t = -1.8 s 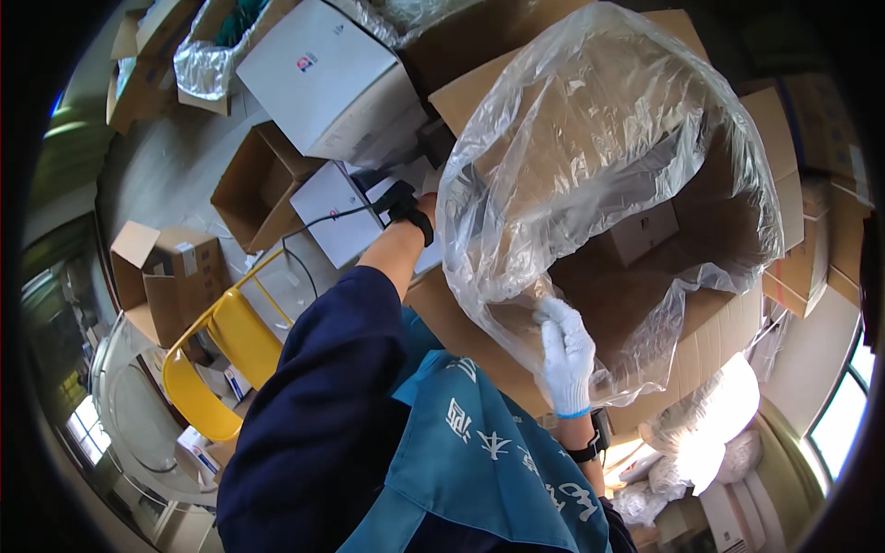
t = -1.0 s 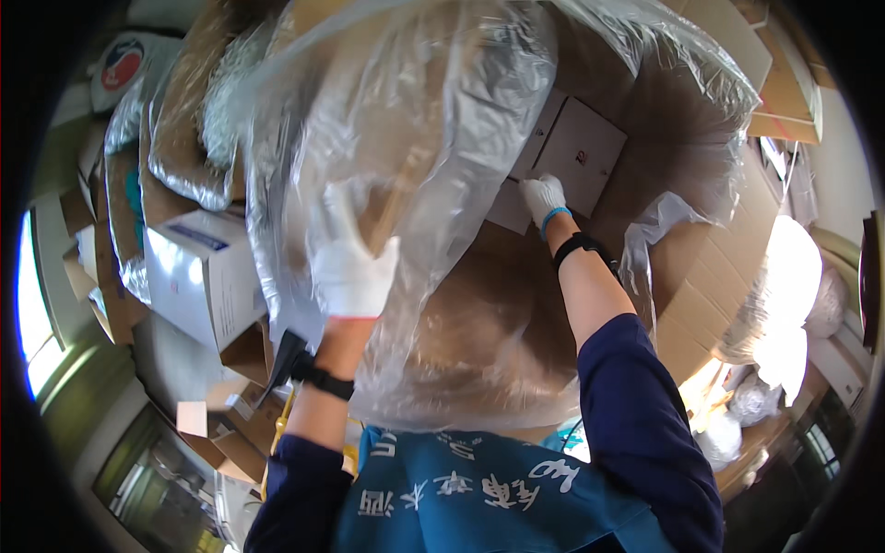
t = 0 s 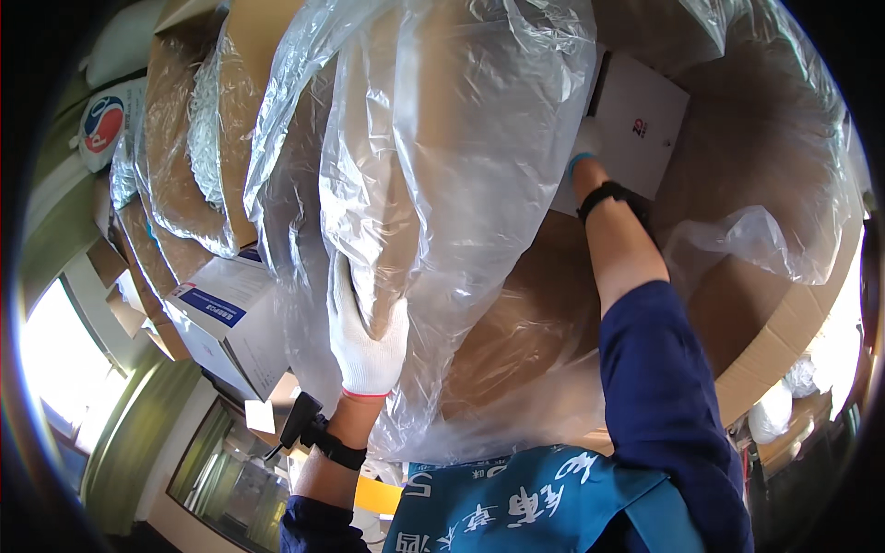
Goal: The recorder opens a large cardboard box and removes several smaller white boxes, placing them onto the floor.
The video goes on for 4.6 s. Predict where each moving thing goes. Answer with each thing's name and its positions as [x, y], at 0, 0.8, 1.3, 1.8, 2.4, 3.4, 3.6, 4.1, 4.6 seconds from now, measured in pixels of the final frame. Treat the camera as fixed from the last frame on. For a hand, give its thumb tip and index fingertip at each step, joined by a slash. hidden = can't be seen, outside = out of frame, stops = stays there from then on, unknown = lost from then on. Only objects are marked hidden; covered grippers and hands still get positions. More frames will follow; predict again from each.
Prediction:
clear plastic box liner: [491, 207] [455, 307] [375, 454] [355, 466] outside outside outside outside [484, 305]
white ZD box with loose lid: [575, 173] [539, 186] [545, 210] [633, 365] outside [354, 375] [367, 347] [358, 349] [358, 349]
left hand: [395, 303]/[343, 258] [400, 288]/[341, 249] [405, 269]/[351, 234] [417, 260]/[356, 227] [279, 442]/[301, 441] [338, 358]/[360, 338] [365, 341]/[368, 323] [303, 445]/[278, 440] [405, 275]/[344, 222]
right hand: [555, 122]/[567, 126] [526, 212]/[539, 217] [543, 189]/[551, 185] [711, 463]/[743, 407] outside [363, 411]/[363, 406] [342, 370]/[339, 360] [487, 450]/[489, 429] [624, 142]/[630, 145]

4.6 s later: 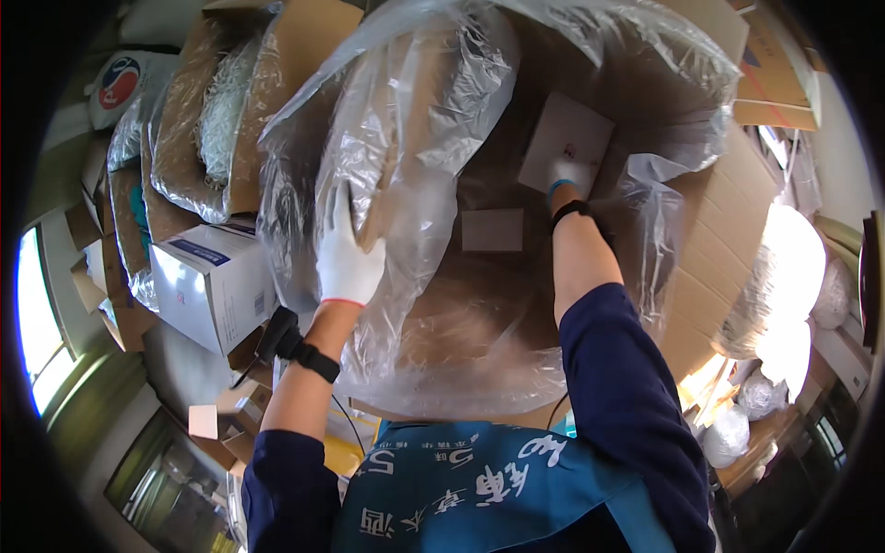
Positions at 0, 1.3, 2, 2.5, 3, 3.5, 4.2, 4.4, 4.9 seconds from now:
clear plastic box liner: [449, 187] [451, 178] [429, 220] [396, 194] [448, 191] stops
closed white ZD box: [567, 145] [560, 150] [518, 160] [594, 236] [254, 461] [288, 398] [294, 365] stops
left hand: [379, 238]/[342, 184] [375, 248]/[335, 204] [374, 241]/[329, 199] [410, 255]/[359, 210] [265, 437]/[277, 417] [288, 407]/[305, 387] [318, 383]/[324, 374] [337, 410]/[340, 404] [338, 429]/[343, 430]
right hand: [560, 165]/[566, 170] [552, 175]/[565, 176] [544, 166]/[543, 167] [702, 300]/[703, 251] [338, 550]/[317, 537] [304, 417]/[303, 390] [359, 415]/[362, 401] [429, 422]/[438, 411] [444, 440]/[445, 430]

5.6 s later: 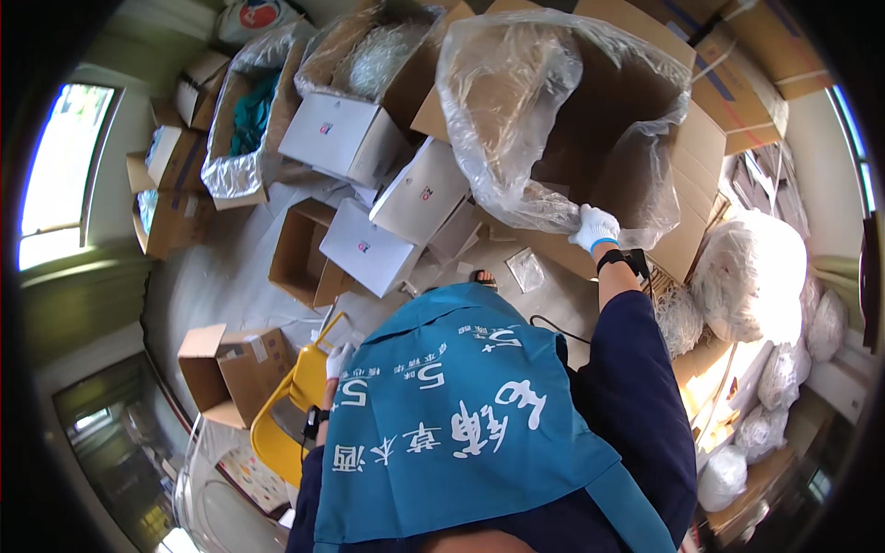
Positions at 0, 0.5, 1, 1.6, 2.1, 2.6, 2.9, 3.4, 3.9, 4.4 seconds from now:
large brown cardboard box: [574, 138] [607, 150] [587, 246] [557, 300] [557, 326] [556, 346] [549, 328] [566, 272] [674, 211] [632, 157]
clear plastic box liner: [546, 118] [584, 128] [566, 217] [529, 280] [538, 299] [547, 325] [536, 313] [531, 242] [646, 164] [607, 133]
left hand: [349, 349]/[350, 349] [342, 337]/[347, 337] [329, 316]/[335, 316] [438, 333]/[453, 322] [469, 348]/[468, 349] [471, 387]/[472, 387] [460, 400]/[461, 398] [497, 377]/[500, 374] [590, 305]/[589, 302] [587, 212]/[593, 203]
right hand: [575, 239]/[586, 219] [624, 218]/[629, 206] [557, 359]/[566, 354] [524, 404]/[530, 397] [503, 417]/[507, 414] [492, 428]/[495, 426] [497, 433]/[498, 429] [556, 415]/[560, 404] [631, 359]/[641, 350] [658, 248]/[658, 224]

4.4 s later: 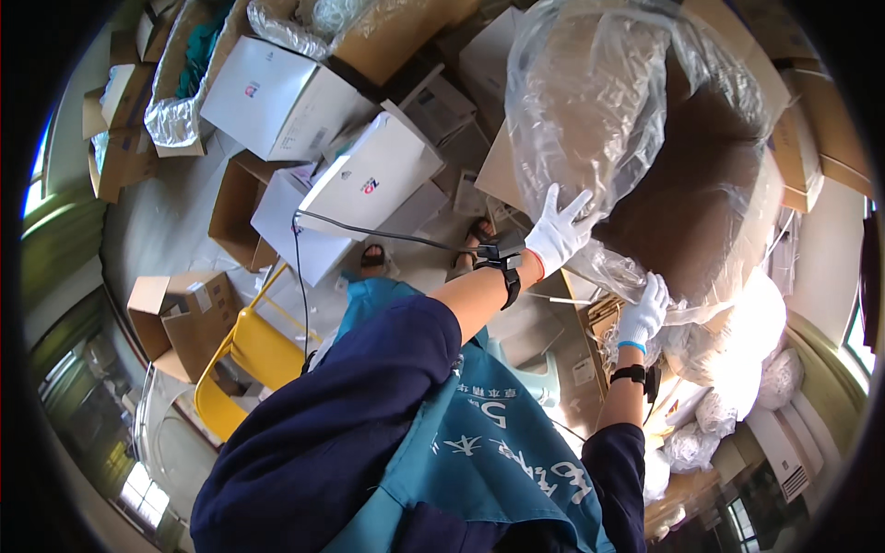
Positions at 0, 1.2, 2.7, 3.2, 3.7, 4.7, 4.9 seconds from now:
large brown cardboard box: [643, 166] [639, 206] [639, 206] [639, 206] [639, 206] [588, 191] [576, 220]
clear plastic box liner: [629, 145] hidden [627, 180] [627, 180] [627, 180] [582, 182] [564, 210]
bunch of clear and white packets: hidden [493, 192] [470, 212] [515, 269] [675, 224] [471, 311] [471, 311]
left hand: [574, 242]/[585, 231] [399, 279]/[395, 268] [398, 285]/[400, 284] [411, 277]/[412, 272] [471, 263]/[473, 255] [420, 189]/[415, 178] [453, 251]/[413, 205]
right hand: [643, 299]/[653, 274] [473, 179]/[498, 176] [461, 220]/[473, 207] [516, 264]/[519, 251] [675, 242]/[672, 245] [561, 290]/[563, 285] [502, 331]/[512, 322]

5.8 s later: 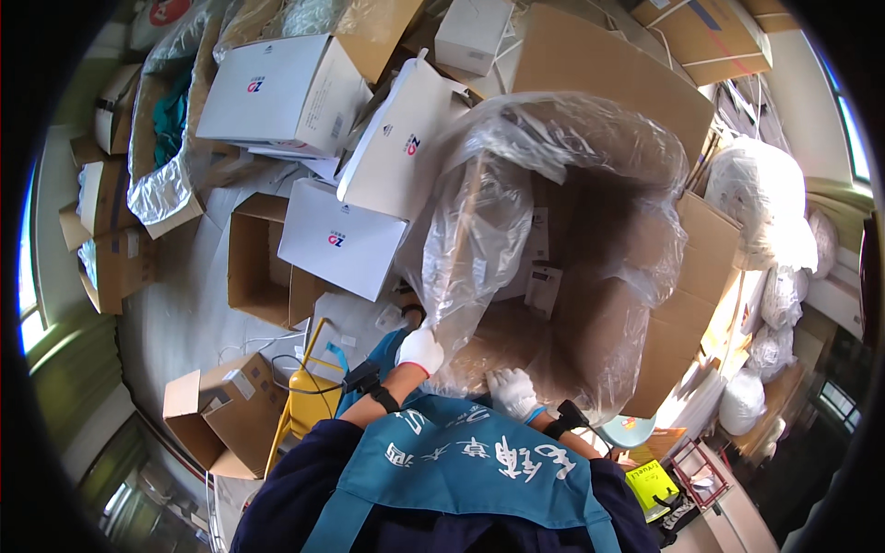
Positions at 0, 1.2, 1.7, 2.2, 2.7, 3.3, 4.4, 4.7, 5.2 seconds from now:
large brown cardboard box: [560, 249] [545, 253] [547, 268] stops
clear plastic box liner: [539, 242] [521, 244] [550, 273] [523, 278] [513, 275] [527, 264] [536, 235] [523, 244] [528, 260]
left hand: [433, 341]/[431, 333] [419, 274]/[407, 246] [423, 305]/[402, 267] [460, 395]/[477, 373] [439, 358]/[438, 347] [430, 371]/[437, 370] [570, 102]/[567, 87] [543, 78]/[541, 82] [498, 109]/[496, 110]
right hand: [494, 390]/[491, 377] [596, 305]/[638, 295] [661, 408]/[659, 407] [610, 407]/[608, 408] [599, 391]/[597, 395] [619, 393]/[624, 387] [675, 203]/[666, 196] [671, 195]/[667, 186] [631, 279]/[627, 275]

